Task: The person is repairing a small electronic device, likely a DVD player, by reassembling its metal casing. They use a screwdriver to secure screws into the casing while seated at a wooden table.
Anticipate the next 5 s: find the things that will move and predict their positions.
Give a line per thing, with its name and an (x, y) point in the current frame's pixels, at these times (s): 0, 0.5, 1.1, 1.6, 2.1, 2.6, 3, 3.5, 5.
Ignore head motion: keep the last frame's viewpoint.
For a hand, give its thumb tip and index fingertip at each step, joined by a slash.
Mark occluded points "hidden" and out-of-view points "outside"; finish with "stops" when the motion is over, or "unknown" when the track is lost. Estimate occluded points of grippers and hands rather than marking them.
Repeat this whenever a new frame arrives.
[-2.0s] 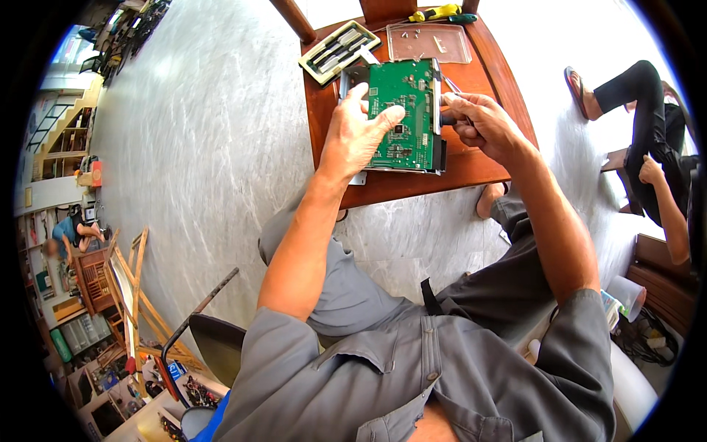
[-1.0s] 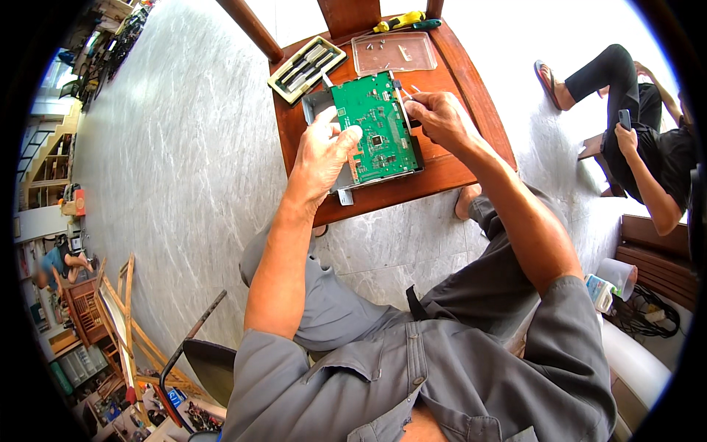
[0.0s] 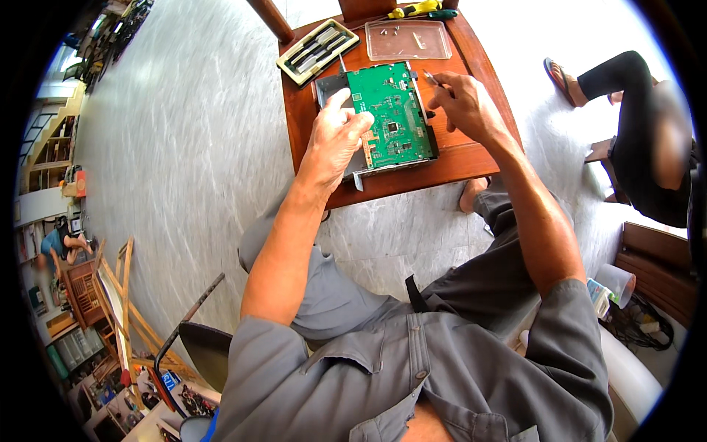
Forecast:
metal device chassis with green circuit board: (381, 117) (386, 117) (383, 119) (372, 117) (309, 126) (354, 112) (367, 111) (377, 108) (377, 129)
small black-handled screwdriver: (433, 80) (442, 61) (443, 73) (445, 72) (448, 71) (451, 70) (463, 83) (447, 97) (463, 117)
left hand: (370, 115)/(351, 95) (368, 111)/(352, 93) (310, 84)/(291, 73) (333, 110)/(321, 110) (288, 106)/(279, 99) (309, 110)/(307, 114) (319, 111)/(310, 117) (328, 105)/(318, 115) (353, 77)/(347, 71)
right hand: (441, 89)/(432, 84) (442, 71)/(438, 64) (437, 79)/(435, 79) (434, 60)/(423, 51) (372, 88)/(370, 83) (456, 77)/(448, 74) (461, 84)/(459, 78) (444, 99)/(438, 94) (444, 121)/(446, 112)

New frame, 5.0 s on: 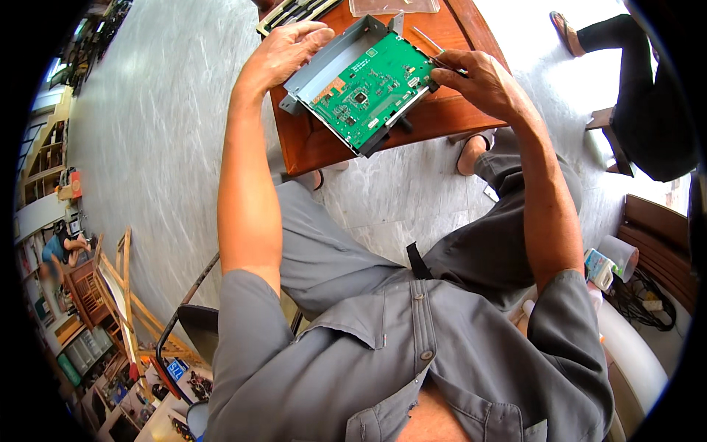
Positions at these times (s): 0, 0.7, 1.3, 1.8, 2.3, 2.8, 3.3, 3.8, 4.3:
metal device chassis with green circuit board: (362, 86) (365, 81) (376, 70) (377, 62) (347, 62) (314, 65) (321, 66) (315, 69) (341, 70)
perforated silver metal cover: (520, 187) (520, 187) (520, 187) (520, 187) (520, 187) (506, 182) (505, 180) (497, 164) (508, 153)
small black-handled screwdriver: (453, 70) (452, 68) (452, 67) (530, 37) (544, 197) hidden hidden hidden hidden
left hand: (333, 35)/(327, 31) (311, 86)/(301, 67) (319, 45)/(311, 32) (312, 50)/(275, 35) (289, 116)/(275, 82) (260, 130)/(247, 99) (269, 129)/(260, 93) (271, 130)/(259, 97) (295, 127)/(282, 91)
right hand: (433, 73)/(435, 66) (434, 79)/(438, 66) (439, 77)/(449, 79) (520, 51)/(513, 40) (535, 192)/(531, 190) (495, 201)/(509, 209) (494, 199)/(508, 206) (486, 180)/(502, 187) (497, 183)/(500, 195)

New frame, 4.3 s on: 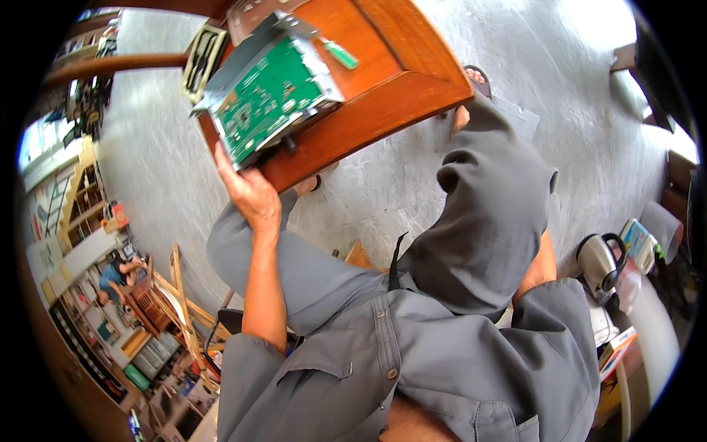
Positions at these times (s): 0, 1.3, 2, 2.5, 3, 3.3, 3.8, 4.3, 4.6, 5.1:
metal device chassis with green circuit board: (268, 95) (272, 144) stops
perforated silver metal cover: (516, 117) (234, 74) (273, 74) (284, 78) (283, 78) (284, 79) (280, 76) (282, 73) (288, 78) (294, 81)
small black-handled screwdriver: hidden outside (341, 19) (348, 27) (345, 36) (340, 36) (340, 41) (337, 37) (336, 43) hidden
left hand: (243, 167)/(218, 143) (183, 133)/(198, 110) (226, 108)/(237, 139) (240, 107)/(244, 143) (249, 99)/(251, 137) (251, 102)/(253, 136) (245, 104)/(248, 131) (245, 99)/(243, 124) (243, 97)/(237, 131) (242, 100)/(238, 113)
right hand: (514, 151)/(520, 164) (278, 32)/(296, 9) (314, 59)/(336, 26) (334, 64)/(356, 39) (336, 67)/(360, 49) (332, 62)/(353, 42) (320, 65)/(345, 43) (314, 60)/(333, 31) (318, 57)/(332, 42) (341, 48)/(355, 48)

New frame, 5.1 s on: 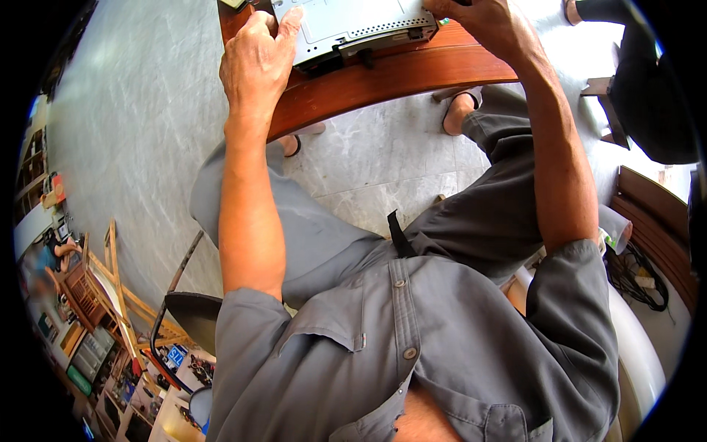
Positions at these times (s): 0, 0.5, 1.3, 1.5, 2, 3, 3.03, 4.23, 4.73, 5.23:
perforated silver metal cover: (353, 18) (351, 17) (356, 15) (354, 7) (352, 4) outside outside outside stops
small black-handled screwdriver: hidden hidden outside (437, 3) (433, 9) hidden hidden outside outside outside
left hand: (303, 12)/(273, 32) (293, 18)/(280, 40) (302, 22)/(288, 44) (308, 29)/(287, 36) (314, 39)/(289, 23) (387, 52)/outside (386, 51)/outside (382, 47)/outside (384, 46)/(393, 6) (390, 48)/(399, 7)
right hand: (432, 5)/(437, 10) (426, 3)/(436, 7) (425, 8)/outside (424, 10)/outside (417, 16)/(432, 1) outside outside outside outside outside

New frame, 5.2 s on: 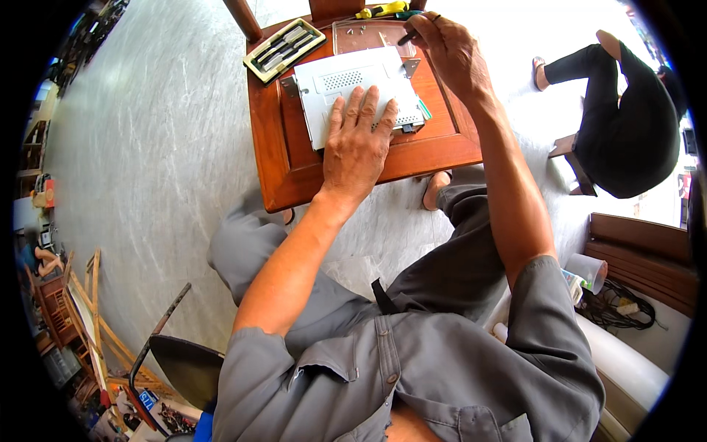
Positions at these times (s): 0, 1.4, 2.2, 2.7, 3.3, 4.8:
metal device chassis with green circuit board: (407, 128) (407, 128) (364, 136) (358, 138) (347, 132) (354, 128)
perforated silver metal cover: (356, 88) (343, 96) (360, 96) (353, 100) (339, 98) (351, 97)
small black-handled screwdriver: (407, 38) (325, 61) (450, 71) (420, 110) hidden (428, 73)
left hand: (386, 136)/(397, 102) (394, 128)/(396, 105) (330, 59)/(317, 51) (321, 59)/(316, 59) (285, 91)/(260, 77) (297, 66)/(286, 77)
right hand: (412, 26)/(409, 30) (323, 43)/(330, 46) (434, 73)/(437, 76) (403, 121)/(413, 125) (408, 121)/(416, 111) (414, 79)/(420, 76)

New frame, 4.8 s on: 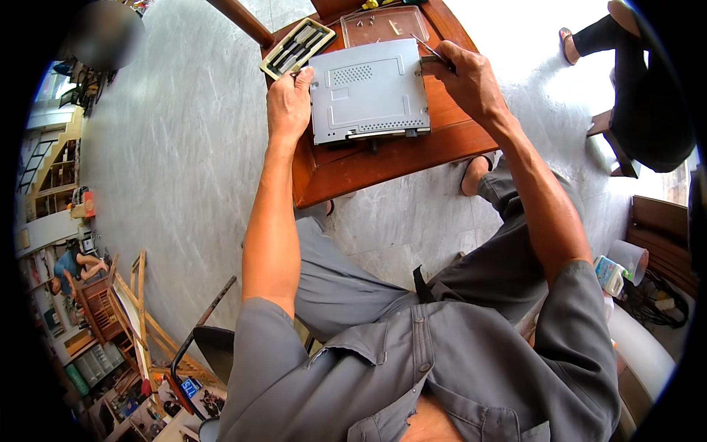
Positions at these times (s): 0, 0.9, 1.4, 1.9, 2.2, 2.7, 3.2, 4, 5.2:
metal device chassis with green circuit board: (372, 122) (367, 103) (366, 105) (361, 103) (357, 120) (367, 95) (388, 121) (368, 104) (360, 116)
perforated silver metal cover: (368, 91) (363, 136) (359, 138) (350, 142) (335, 144) (381, 170) (392, 124) (367, 89) (343, 77)
small black-handled screwdriver: (441, 57) (464, 136) (422, 117) (415, 128) (406, 162) (401, 121) (428, 66) hidden hidden
left hand: (308, 67)/(302, 78) (303, 63)/(310, 77) (299, 64)/(311, 75) (289, 74)/(308, 74) (274, 93)/(309, 73) (330, 79)/(330, 70) (313, 65)/(321, 61) (298, 88)/(326, 88) (296, 92)/(305, 86)
right hand: (426, 65)/(432, 61) (425, 169)/(446, 130) (399, 142)/(417, 114) (388, 184)/(416, 124) (386, 198)/(394, 119) (380, 146)/(412, 111) (413, 85)/(412, 88) (439, 26)/(426, 46) (402, 40)/(408, 81)

